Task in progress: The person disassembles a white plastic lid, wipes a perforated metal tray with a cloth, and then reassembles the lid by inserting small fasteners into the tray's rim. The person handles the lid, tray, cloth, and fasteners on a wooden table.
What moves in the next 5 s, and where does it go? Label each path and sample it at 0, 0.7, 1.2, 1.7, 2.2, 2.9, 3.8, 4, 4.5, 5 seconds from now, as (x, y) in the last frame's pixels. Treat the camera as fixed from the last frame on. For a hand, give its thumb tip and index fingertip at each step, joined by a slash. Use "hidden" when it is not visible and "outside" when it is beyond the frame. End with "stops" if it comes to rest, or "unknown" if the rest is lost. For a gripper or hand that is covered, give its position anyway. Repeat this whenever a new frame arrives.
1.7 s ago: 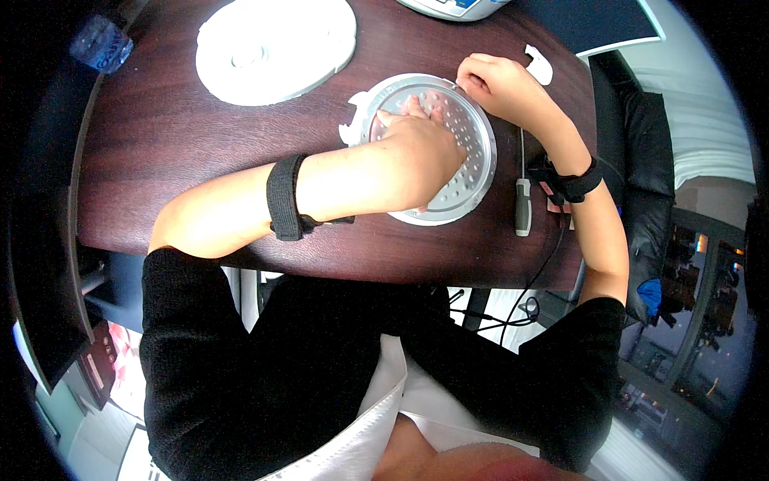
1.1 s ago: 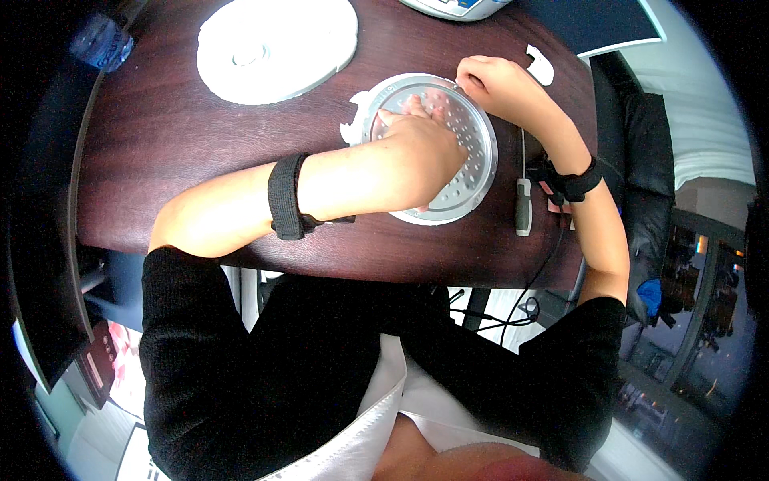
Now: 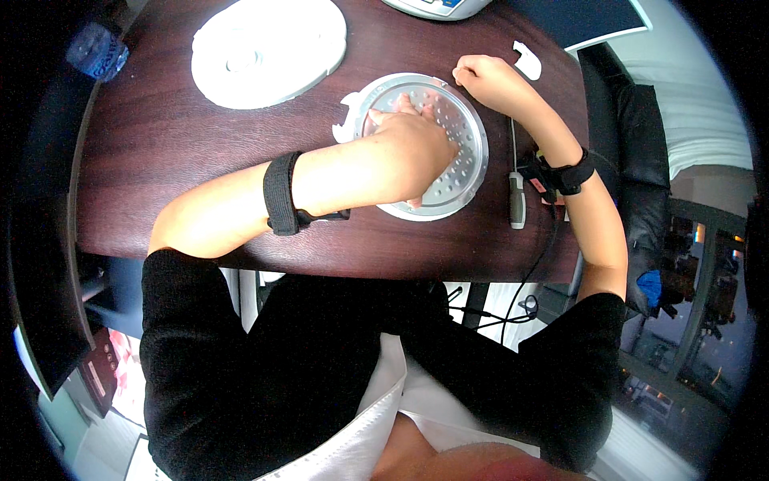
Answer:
round perforated metal tray with white rim: (415, 147) (415, 147) (418, 145) (410, 144) (406, 144) (403, 144) (397, 144) (396, 143) (405, 134) (466, 128)
small metal screw: hidden hidden hidden hidden hidden hidden hidden (504, 100) (523, 101) (487, 76)
left hand: (405, 198)/(446, 147) (402, 199)/(446, 148) (412, 176)/(427, 132) (423, 94)/(434, 79) (421, 87)/(431, 84) (431, 81)/(426, 76) (403, 88)/(393, 74) (384, 91)/(367, 78) (392, 72)/(380, 61) (448, 104)/(478, 25)
right hand: (454, 75)/(458, 78) (444, 90)/(439, 79) (475, 102)/(482, 110) (536, 150)/(534, 160) (527, 103)/(527, 110) (514, 101)/(515, 100) (505, 102)/(511, 99) (508, 100)/(515, 101) (524, 97)/(526, 99) (491, 80)/(485, 80)

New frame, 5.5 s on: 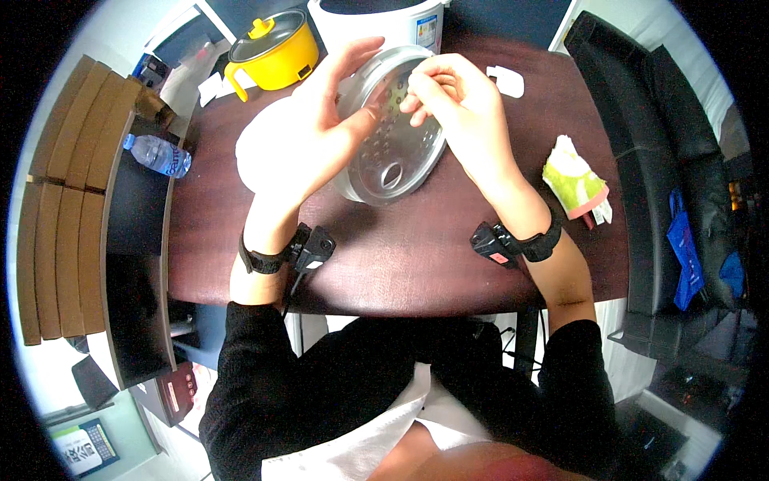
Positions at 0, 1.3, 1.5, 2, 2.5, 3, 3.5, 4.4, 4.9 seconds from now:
left hand: (366, 113)/(378, 45) (398, 98)/(384, 62) (397, 99)/(387, 67) (402, 95)/(390, 63) (391, 99)/(388, 69) (393, 101)/(387, 68) (399, 101)/(393, 59) (400, 107)/(392, 69) (399, 108)/(391, 71)

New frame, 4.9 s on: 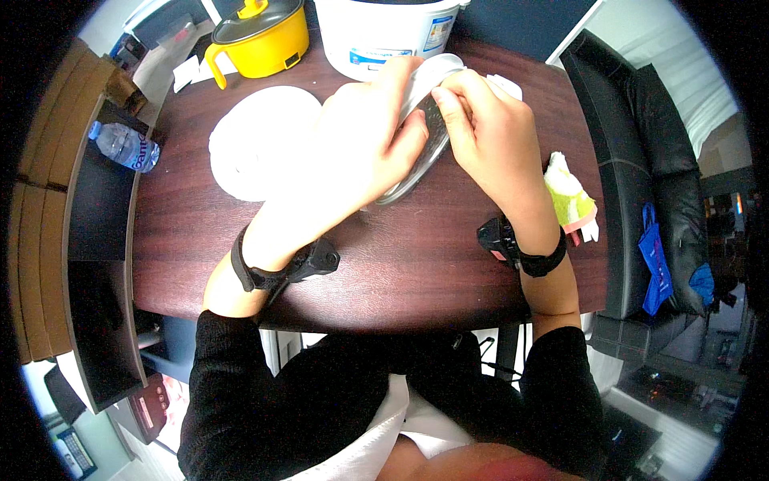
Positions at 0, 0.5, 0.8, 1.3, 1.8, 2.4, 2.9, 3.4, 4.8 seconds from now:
small metal screw: (434, 89) (436, 91) (440, 91) (438, 92) (438, 91) (444, 98) (446, 100) (446, 100) (442, 94)
left hand: (417, 116)/(412, 71) (425, 117)/(429, 65) (425, 119)/(429, 71) (425, 120)/(427, 70) (423, 119)/(425, 67) (426, 122)/(431, 71) (427, 125)/(435, 72) (427, 127)/(427, 76) (421, 124)/(425, 73)
right hand: (437, 94)/(447, 93) (439, 96)/(446, 88) (443, 86)/(440, 112) (443, 96)/(443, 101) (443, 96)/(450, 98) (448, 99)/(445, 117) (453, 103)/(452, 121) (451, 107)/(446, 122) (447, 99)/(446, 115)

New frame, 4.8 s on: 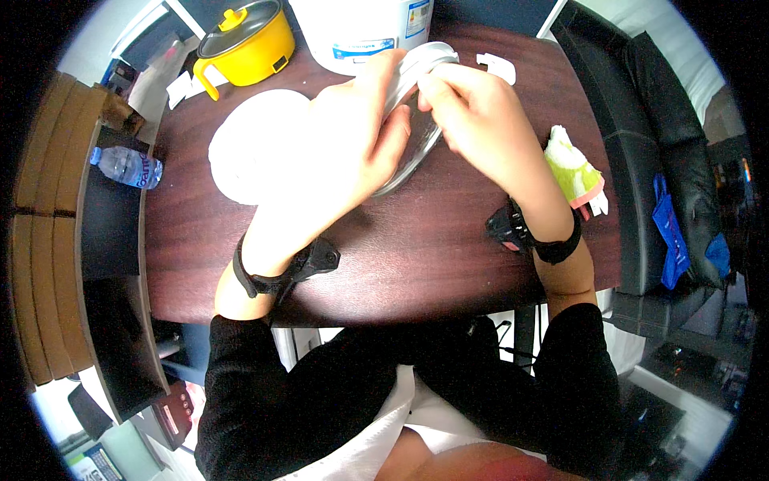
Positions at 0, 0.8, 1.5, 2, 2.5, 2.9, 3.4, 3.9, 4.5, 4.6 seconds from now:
round perforated metal tray with white rim: (408, 119) (403, 121) (408, 128) (394, 127) (398, 120) (395, 118) (402, 120) (410, 106) (379, 127) (378, 127)
small metal screw: hidden hidden hidden hidden (499, 117) (503, 106) (427, 29) (430, 34) (434, 40) (436, 40)
left hand: (401, 109)/(398, 58) (389, 118)/(392, 60) (401, 118)/(404, 64) (395, 102)/(379, 53) (388, 93)/(388, 45) (401, 96)/(375, 40) (399, 119)/(371, 57) (394, 99)/(361, 74) (394, 93)/(356, 50) (393, 93)/(358, 50)
right hand: (425, 81)/(428, 98) (437, 86)/(445, 85) (433, 88)/(428, 112) (512, 115)/(517, 110) (499, 116)/(509, 116) (501, 106)/(512, 110) (444, 25)/(447, 26) (464, 11)/(464, 18) (442, 27)/(434, 31) (444, 28)/(435, 32)

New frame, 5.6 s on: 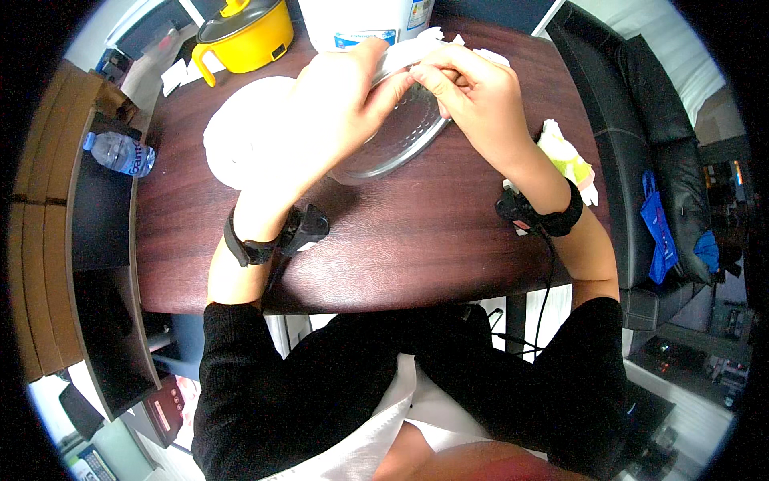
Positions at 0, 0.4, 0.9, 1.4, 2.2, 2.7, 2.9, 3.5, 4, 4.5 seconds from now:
small metal screw: (410, 70) (407, 76) (417, 73) (424, 73) (423, 76) stops
left hand: (413, 83)/(386, 50) (414, 90)/(392, 51) (413, 90)/(390, 51) (413, 88)/(391, 55) (417, 90)/(395, 60) (420, 90)/(397, 65) (421, 89)/(397, 60) stops
right hand: (413, 76)/(416, 66) (413, 82)/(415, 75) (422, 77)/(428, 70) (431, 75)/(436, 72) (426, 85)/(437, 81) (424, 88)/(438, 83) (426, 88)/(436, 85) (430, 84)/(430, 84) (425, 87)/(430, 81) (428, 89)/(438, 78)

